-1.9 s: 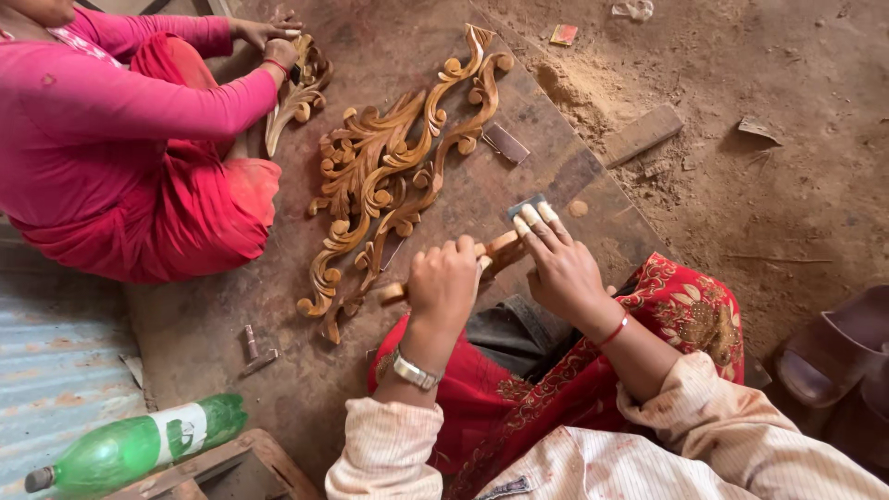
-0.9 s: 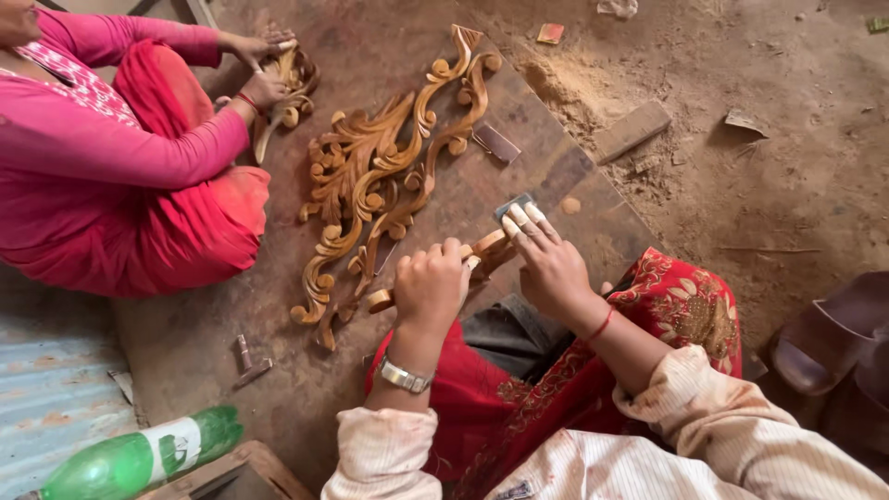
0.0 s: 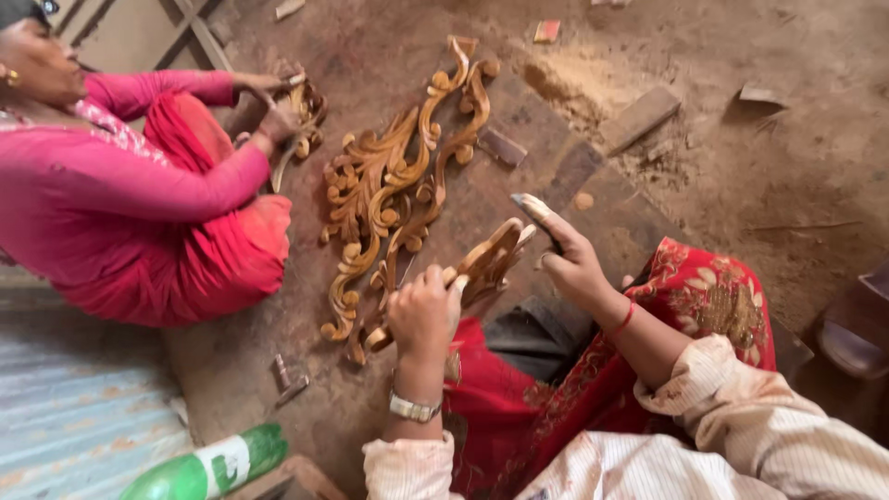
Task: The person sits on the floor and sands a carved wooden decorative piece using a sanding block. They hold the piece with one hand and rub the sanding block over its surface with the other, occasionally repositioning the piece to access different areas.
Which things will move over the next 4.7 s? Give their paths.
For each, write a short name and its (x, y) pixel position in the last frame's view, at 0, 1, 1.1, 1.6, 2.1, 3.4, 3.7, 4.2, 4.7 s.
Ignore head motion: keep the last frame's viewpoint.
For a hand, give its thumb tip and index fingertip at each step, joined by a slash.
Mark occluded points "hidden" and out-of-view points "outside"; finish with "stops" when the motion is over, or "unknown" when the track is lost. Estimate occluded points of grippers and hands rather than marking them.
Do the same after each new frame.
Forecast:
carved wooden leaf ornament: (472, 275) (487, 267) (486, 277) (490, 263) (476, 255) (495, 262) (479, 275) (431, 312) (441, 307)
dark sandpaper block: (531, 212) (496, 224) (500, 238) (495, 214) (499, 275) hidden hidden (530, 261) (556, 245)
left hand: (458, 280)/(439, 281) (481, 280)/(470, 272) (486, 287)/(474, 274) (479, 268)/(473, 262) (452, 259)/(443, 252) (514, 212)/(508, 215) (497, 232)/(489, 230) (405, 336)/(397, 319) (419, 368)/(403, 376)
right hand: (542, 259)/(518, 207) (509, 283)/(491, 235) (513, 278)/(491, 233) (508, 282)/(492, 236) (535, 300)/(504, 255) (482, 318)/(446, 305) (525, 320)/(487, 306) (555, 286)/(520, 257) (564, 271)/(547, 229)

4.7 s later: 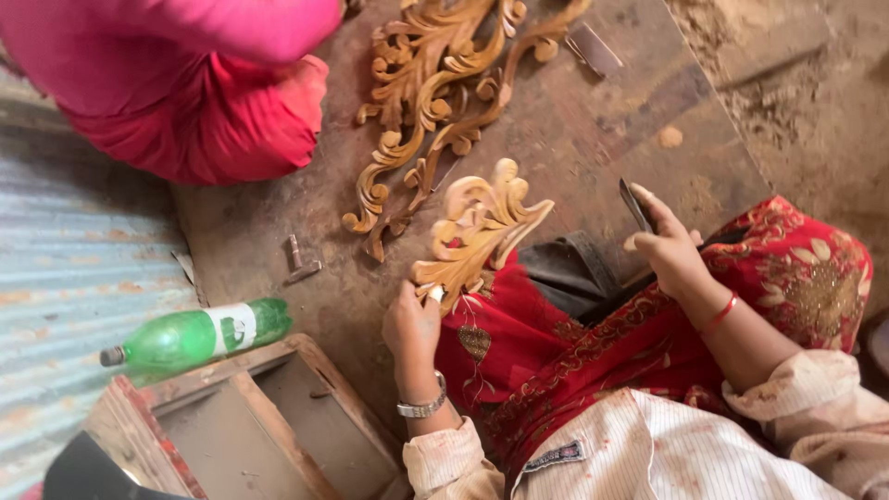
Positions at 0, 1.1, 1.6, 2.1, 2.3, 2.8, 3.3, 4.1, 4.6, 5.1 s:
carved wooden leaf ornament: (481, 233) (570, 246) (583, 260) (599, 246) (601, 240) (607, 235) (614, 244) (616, 256) (576, 213) (566, 224)
dark sandpaper block: (635, 208) (636, 211) (635, 214) (643, 169) (643, 168) (636, 177) (694, 142) (721, 154) (677, 176) (614, 196)
left hand: (439, 288)/(420, 290) (524, 311)/(535, 325) (537, 273)/(540, 257) (587, 281)/(602, 263) (586, 273)/(598, 258) (590, 274)/(605, 255) (589, 285)/(602, 270) (575, 305)/(599, 287) (520, 249)/(535, 229) (543, 231)/(544, 226)
right hand: (631, 241)/(632, 186) (623, 229)/(634, 188) (629, 246)/(634, 196) (656, 209)/(644, 158) (654, 217)/(638, 165) (664, 214)/(637, 168) (671, 205)/(671, 171) (710, 193)/(727, 147) (672, 217)/(679, 159) (607, 242)/(601, 200)

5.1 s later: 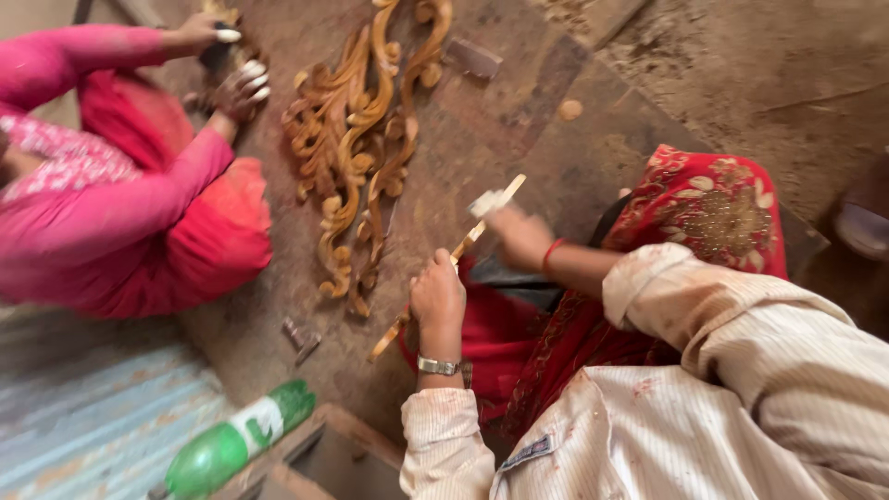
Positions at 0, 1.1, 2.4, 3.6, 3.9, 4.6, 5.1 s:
carved wooden leaf ornament: (460, 253) (431, 291) (424, 279) (456, 255) (450, 264) (443, 264) (446, 278)
dark sandpaper block: (486, 206) (453, 228) hidden (446, 228) (434, 239) (436, 255) (448, 253)
left hand: (445, 269)/(442, 265) (458, 257)/(460, 258) (450, 243)/(446, 235) (440, 270)/(434, 267) (433, 269)/(429, 270) (434, 274)/(427, 273) (433, 282)/(431, 282)
right hand: (505, 244)/(478, 215) (491, 255)/(454, 234) (498, 272)/(471, 267) (471, 259)/(436, 226) (460, 259)/(423, 237) (469, 286)/(434, 268) (486, 292)/(450, 264)

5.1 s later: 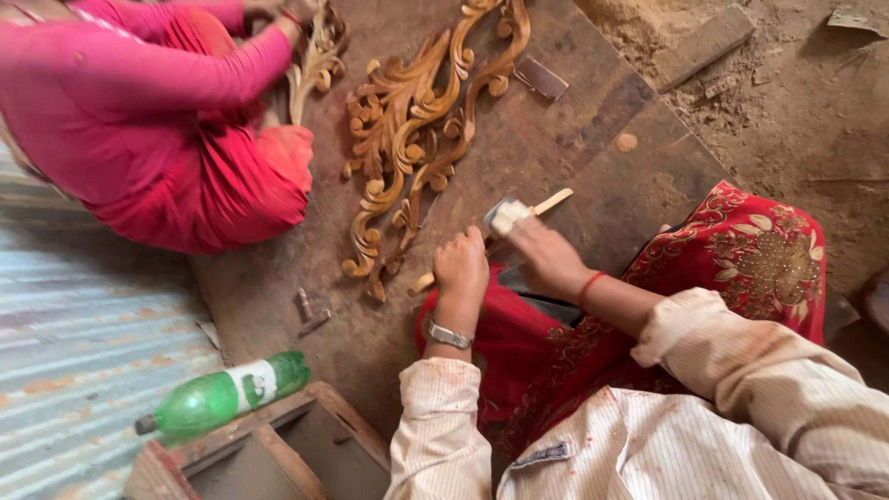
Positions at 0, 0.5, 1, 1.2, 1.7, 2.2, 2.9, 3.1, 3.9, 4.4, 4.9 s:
carved wooden leaf ornament: (489, 242) (491, 239) (501, 235) (501, 235) (478, 215) (500, 230) (490, 227) (490, 235) (533, 183) (514, 214) (545, 178)
dark sandpaper block: (501, 217) (501, 223) (462, 239) (476, 246) (444, 219) (507, 234) (465, 231) (466, 260) (509, 170) (534, 171) (564, 172)
left hand: (474, 242)/(473, 240) (453, 273)/(446, 259) (469, 280)/(461, 269) (467, 274)/(455, 265) (468, 264)/(452, 256) (470, 263)/(459, 252) (465, 262)/(459, 252) (475, 263)/(476, 247) (533, 197)/(537, 175) (526, 177)/(521, 167) (544, 185)/(535, 181)
right hand: (523, 266)/(502, 227) (516, 260)/(494, 209) (500, 275)/(464, 242) (494, 276)/(462, 237) (486, 265)/(448, 234) (514, 254)/(487, 201) (500, 257)/(462, 223) (494, 281)/(450, 242) (545, 218)/(511, 185) (547, 257)/(503, 222) (549, 210)/(558, 140)

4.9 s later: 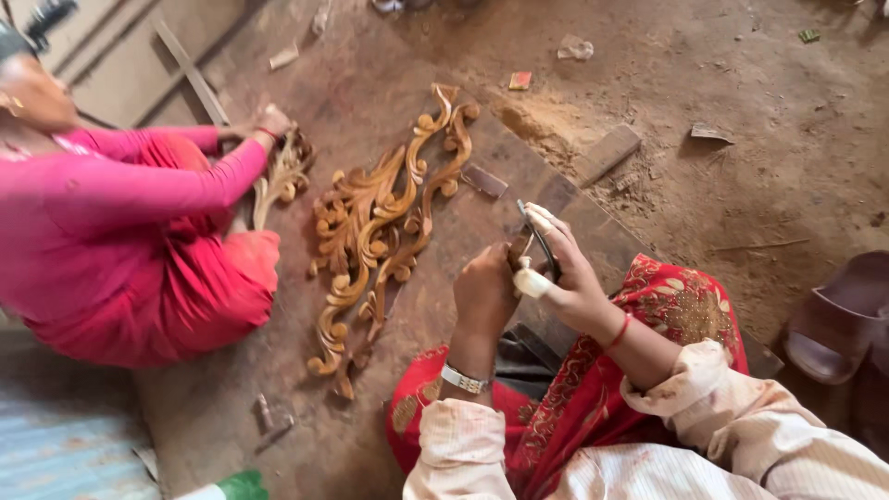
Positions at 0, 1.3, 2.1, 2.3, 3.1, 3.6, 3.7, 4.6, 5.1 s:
carved wooden leaf ornament: (520, 250) (497, 288) (483, 305) (482, 297) (484, 304) (484, 309) (485, 305) (503, 312) (498, 266)
dark sandpaper block: (539, 240) (542, 246) (538, 251) (570, 266) (535, 274) (540, 262) (546, 270) (517, 277) (587, 238)
left hand: (519, 256)/(512, 253) (492, 294)/(493, 295) (516, 285)/(515, 292) (507, 283)/(508, 288) (511, 293)/(512, 297) (513, 297)/(514, 300) (511, 299)/(515, 299) (491, 317)/(493, 315) (512, 299)/(510, 287)
right hand: (528, 274)/(532, 214) (546, 270)/(535, 236) (542, 273)/(536, 250) (561, 279)/(563, 254) (545, 298)/(533, 266) (546, 298)/(536, 265) (550, 297)/(539, 262) (525, 317)/(513, 280) (580, 264)/(583, 221)

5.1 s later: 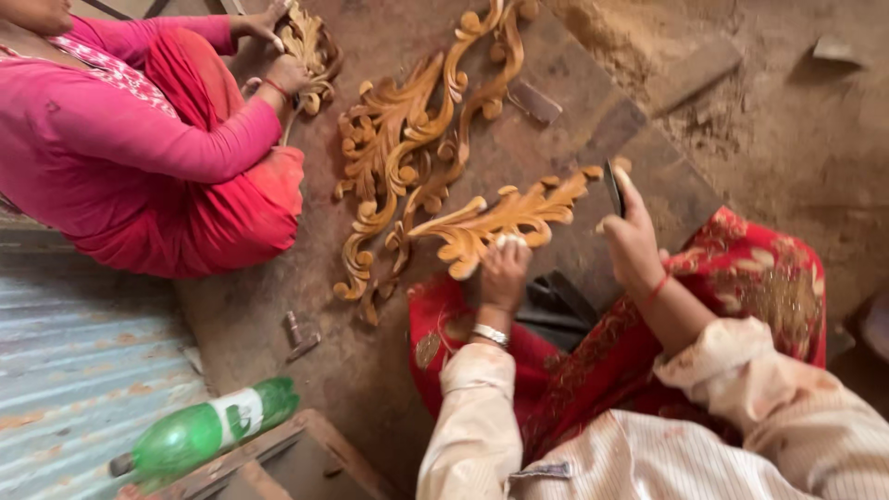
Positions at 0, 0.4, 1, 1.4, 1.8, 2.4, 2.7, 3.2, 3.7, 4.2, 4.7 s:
carved wooden leaf ornament: (506, 218) (518, 186) (537, 177) (565, 192) (565, 203) (565, 161) (557, 125) (561, 105) (565, 117) (557, 123) (556, 123)
dark sandpaper block: (614, 187) (599, 174) (581, 208) (628, 207) (632, 232) (623, 197) (619, 154) (656, 86) (637, 156) (644, 169) (624, 161)
left hand: (522, 252)/(521, 238) (591, 214)/(574, 189) (491, 249)/(478, 241) (562, 292)/(551, 287) (596, 304)/(580, 299) (556, 244)/(532, 227) (558, 215)/(536, 197) (591, 212)/(583, 190) (586, 179)/(567, 154) (594, 182)/(576, 156) (594, 179)/(576, 155)
right hand: (603, 220)/(612, 165) (592, 203)/(599, 154) (570, 224)/(573, 195) (637, 160)/(625, 158) (636, 205)/(628, 205) (602, 208)/(640, 186) (603, 171)/(634, 143) (636, 105)/(652, 78) (637, 163)/(648, 156) (633, 171)/(649, 167) (619, 163)/(633, 163)

